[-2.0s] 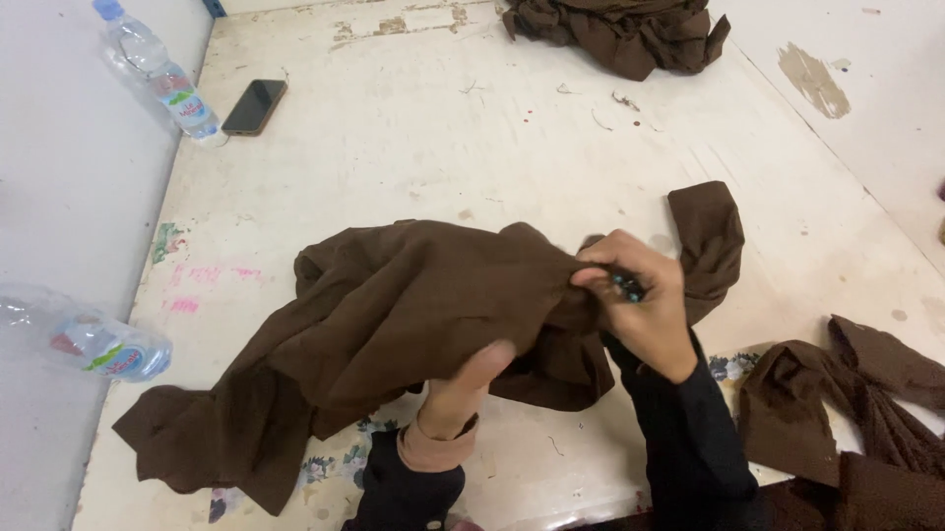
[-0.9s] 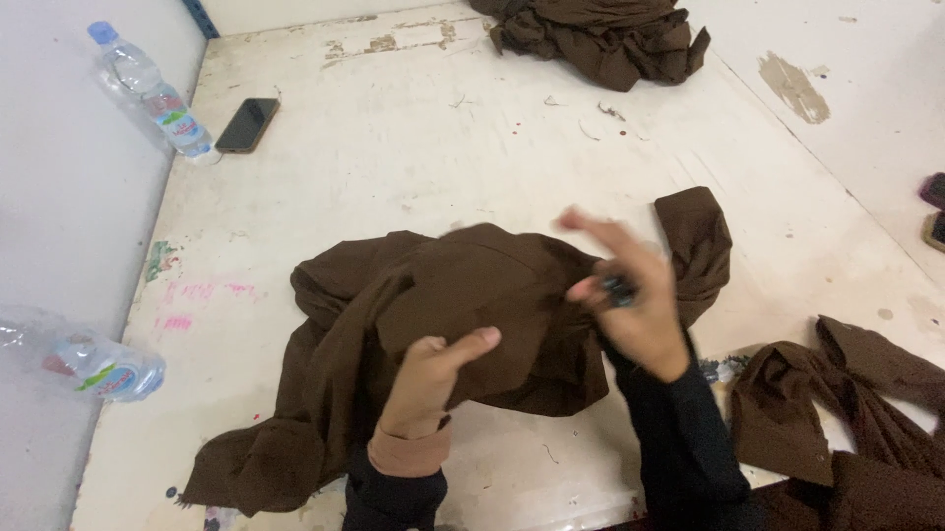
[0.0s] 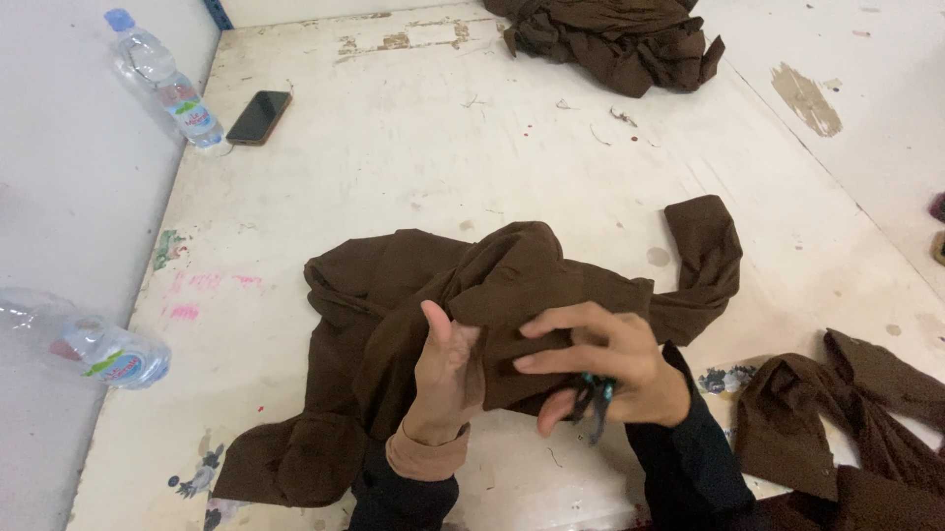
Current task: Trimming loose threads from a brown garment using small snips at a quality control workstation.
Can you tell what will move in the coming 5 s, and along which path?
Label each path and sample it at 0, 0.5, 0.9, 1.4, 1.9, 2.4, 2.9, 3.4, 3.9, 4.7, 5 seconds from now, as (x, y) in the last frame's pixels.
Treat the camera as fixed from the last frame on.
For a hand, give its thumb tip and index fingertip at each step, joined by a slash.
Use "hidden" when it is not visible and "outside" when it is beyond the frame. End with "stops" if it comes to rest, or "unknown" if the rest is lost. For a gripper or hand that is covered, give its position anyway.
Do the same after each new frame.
brown button-up shirt: (458, 302) (488, 322) (484, 327) (476, 327) (449, 303) (480, 306) (431, 309) (482, 319) (457, 300) (458, 293) (477, 308)
small black thread snips: (595, 398) (646, 285) (628, 281) (598, 304) (598, 293) (626, 288) (600, 288) (650, 279) (628, 273) (688, 385) (604, 271)
left hand: (428, 309)/(525, 298) (508, 304)/(477, 257) (478, 290)/(491, 330) (460, 281)/(485, 281) (535, 321)/(534, 312) (453, 263)/(377, 238) (548, 324)/(544, 311) (478, 294)/(490, 312) (516, 323)/(520, 343) (488, 306)/(495, 323) (467, 306)/(482, 305)
right hand: (529, 419)/(519, 361) (592, 268)/(588, 287) (575, 275)/(568, 280) (545, 321)/(541, 310) (540, 303)/(543, 296) (578, 293)/(562, 284) (554, 301)/(541, 289) (589, 284)/(586, 304) (559, 269)/(566, 267) (661, 376)/(635, 408) (560, 253)/(558, 248)

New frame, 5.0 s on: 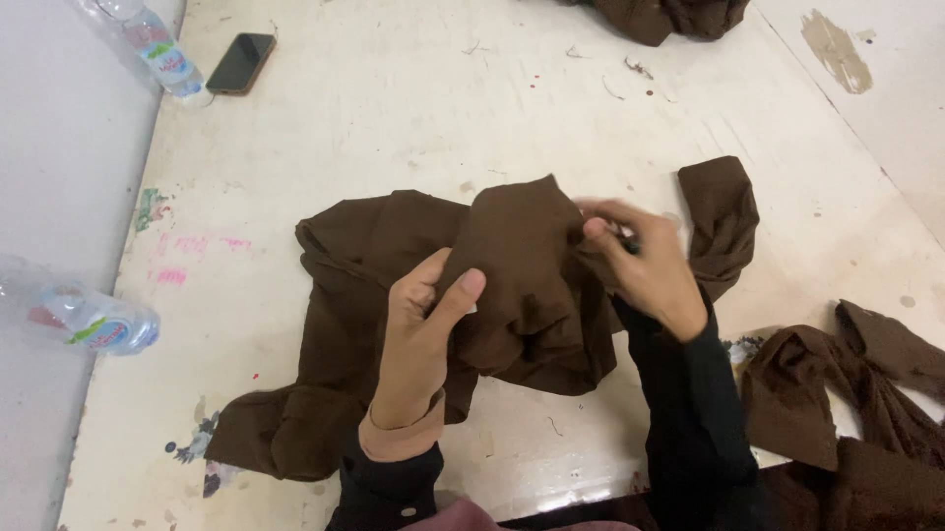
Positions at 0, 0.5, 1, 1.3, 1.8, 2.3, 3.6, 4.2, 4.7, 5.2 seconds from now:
brown button-up shirt: (487, 280) (481, 298) (486, 292) (501, 288) (513, 299) (523, 323) (518, 321) (549, 310) (546, 378) (567, 303)
small black thread snips: (626, 240) (627, 277) (733, 246) (685, 272) (653, 286) (672, 288) (653, 294) outside (771, 326) outside
left hand: (477, 278)/(493, 277) (533, 316)/(533, 282) (427, 275)/(465, 254) (460, 298)/(480, 259) (436, 251)/(434, 239) (542, 295)/(560, 276) (531, 290)/(492, 324) (398, 284)/(415, 243) (304, 308)/(252, 235) (255, 378)/(268, 342)
right hand: (580, 220)/(576, 213) (553, 261)/(565, 273) (672, 216)/(653, 193) (615, 265)/(605, 269) (600, 267)/(593, 293) (616, 268)/(592, 264) (625, 289)/(613, 277) (915, 251)/(893, 244) (784, 282)/(782, 257) outside

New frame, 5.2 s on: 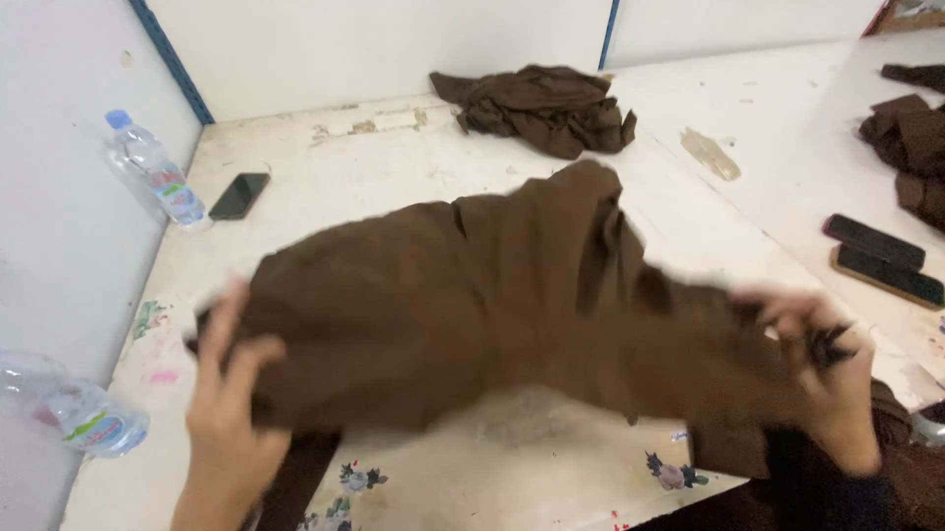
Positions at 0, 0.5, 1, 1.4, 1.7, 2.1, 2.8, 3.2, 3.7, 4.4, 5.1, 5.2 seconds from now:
brown button-up shirt: (495, 310) (462, 362) (455, 359) (452, 351) (456, 352) (442, 343) (434, 342) (420, 327) (435, 360) (435, 360) (434, 375) (435, 371)
small black thread snips: (824, 348) (660, 332) (593, 306) (644, 277) (749, 284) (510, 307) (555, 256) (534, 271) (631, 252) (679, 278) (597, 357) (593, 355)
left hand: (273, 396)/(285, 365) (392, 389)/(368, 342) (401, 356)/(376, 336) (403, 355)/(381, 334) (403, 354)/(381, 334) (432, 284)/(442, 266) (437, 271)/(422, 263) (479, 255)/(474, 255) (393, 271)/(413, 267) (356, 462)/(380, 462) (363, 419)/(343, 389) (362, 406)/(342, 376)
right hand: (776, 319)/(761, 328) (644, 330)/(611, 312) (597, 309)/(596, 298) (634, 267)/(658, 271) (736, 249)/(731, 259) (514, 316)/(489, 298) (517, 265)/(513, 239) (489, 269)/(504, 265) (606, 216)/(602, 209) (641, 242)/(633, 237) (598, 366)/(585, 333) (595, 364)/(585, 333)

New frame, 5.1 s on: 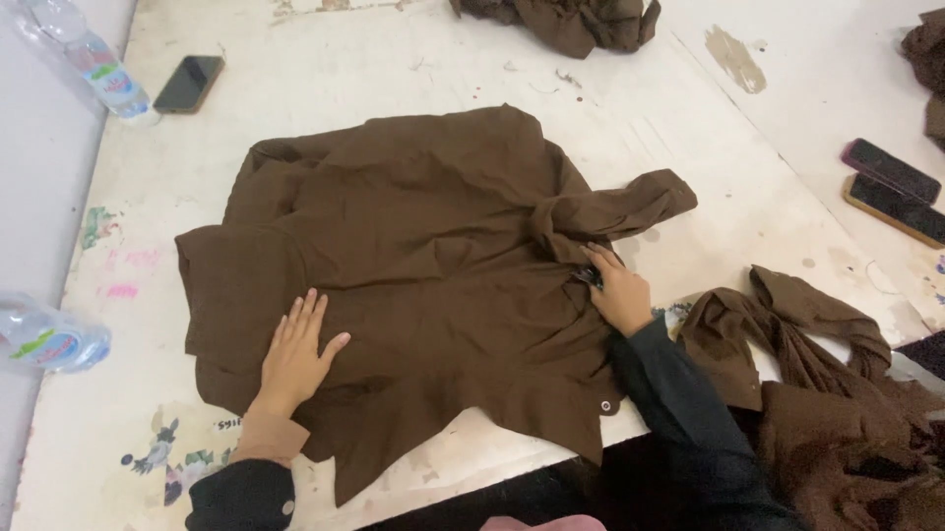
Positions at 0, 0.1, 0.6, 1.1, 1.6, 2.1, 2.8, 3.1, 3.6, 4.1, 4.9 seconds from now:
brown button-up shirt: (421, 288) (422, 283) (418, 241) (408, 236) (405, 222) (408, 214) (415, 224) (405, 230) (409, 232) (415, 239) (414, 231)
small black thread snips: (592, 274) (588, 272) (587, 269) (586, 269) (581, 268) (587, 264) (634, 252) (645, 248) (639, 247) (635, 251) (633, 274)
left hand: (346, 329)/(324, 298) (345, 316)/(322, 285) (454, 300)/(430, 258) (479, 327)/(469, 285) (476, 327)/(465, 281) (480, 321)/(470, 278) (481, 322)/(470, 286) (479, 324)/(469, 288) (479, 323)/(470, 288) (483, 323)/(473, 289) (512, 375)/(516, 374)
right hand: (593, 283)/(583, 249) (589, 281)/(582, 248) (584, 271)/(583, 244) (587, 273)/(584, 242) (580, 269)/(580, 239) (588, 269)/(582, 237) (632, 260)/(636, 243) (641, 252)/(646, 245) (638, 257)/(644, 249) (638, 260)/(642, 252) (614, 261)/(610, 252)

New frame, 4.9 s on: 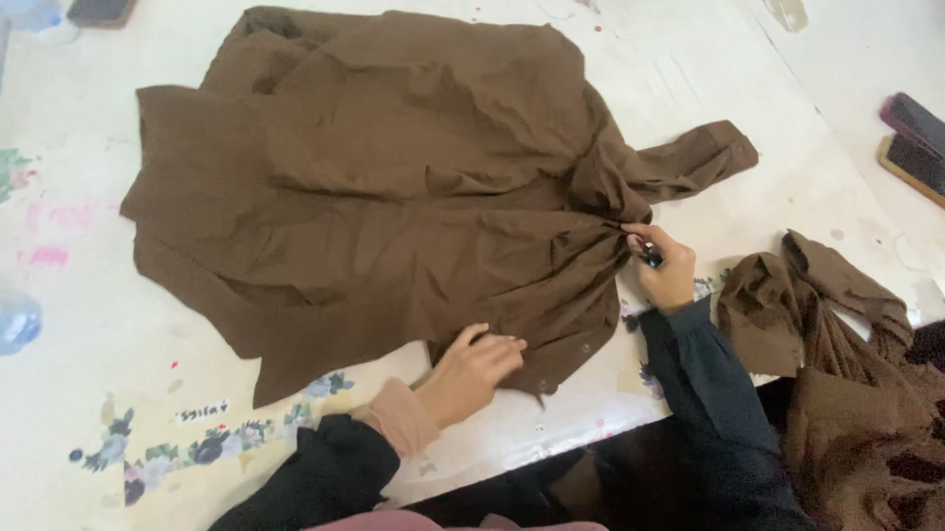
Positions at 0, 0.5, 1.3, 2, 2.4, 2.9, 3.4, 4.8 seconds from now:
brown button-up shirt: (399, 199) (372, 196) (314, 163) (388, 127) (399, 139) (408, 146) (393, 159) (398, 176)
small black thread snips: (650, 254) (563, 313) (542, 183) (695, 106) (797, 118) (890, 143) (881, 134) hidden
left hand: (510, 367)/(514, 366) (418, 267)/(427, 267) (194, 114)/(250, 133) (312, 192)/(280, 160) (248, 190)/(234, 131) (115, 177)/(85, 156) (46, 183)/outside (218, 155)/(192, 165)
right hand: (628, 238)/(626, 227) (526, 330)/(521, 282) (493, 220)/(496, 181) (665, 93)/(670, 55) (786, 106)/(785, 54) (865, 124)/(877, 82) (851, 145)/(852, 91) (832, 200)/(840, 186)

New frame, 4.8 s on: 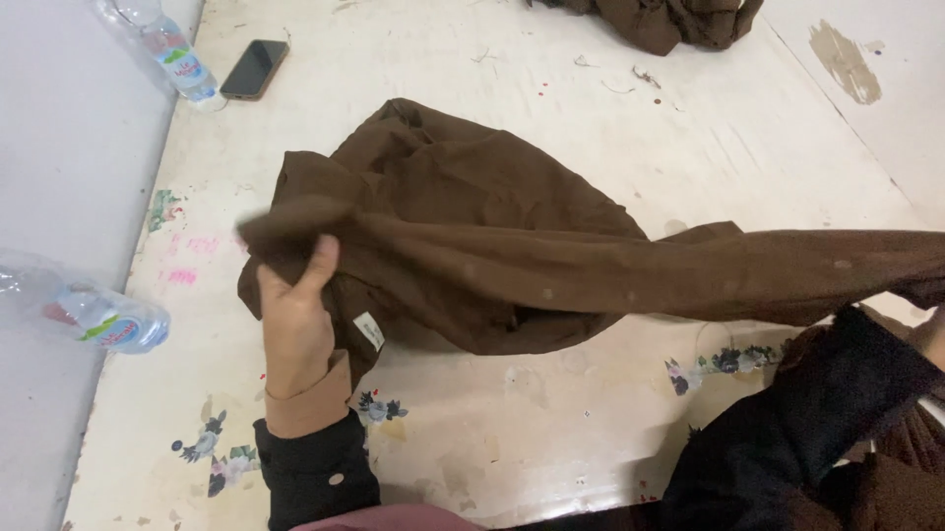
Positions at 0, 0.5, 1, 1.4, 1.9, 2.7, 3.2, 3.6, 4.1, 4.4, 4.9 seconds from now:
brown button-up shirt: (465, 243) (462, 253) (461, 254) (437, 256) (407, 260) (419, 261) (417, 250) stops
small black thread snips: hidden hidden hidden (534, 307) (543, 311) (566, 271) (538, 287) (533, 292) (594, 330) (557, 285) (574, 282)
left hand: (338, 235)/(315, 237) (257, 239)/(269, 254) (242, 237)/(255, 251) (331, 247)/(317, 239) (360, 225)/(311, 194) (498, 289)/(495, 308) (467, 274)/(471, 293) (475, 282)/(481, 295) (427, 261)/(438, 262) (451, 269)/(453, 265) (454, 274)/(464, 252)

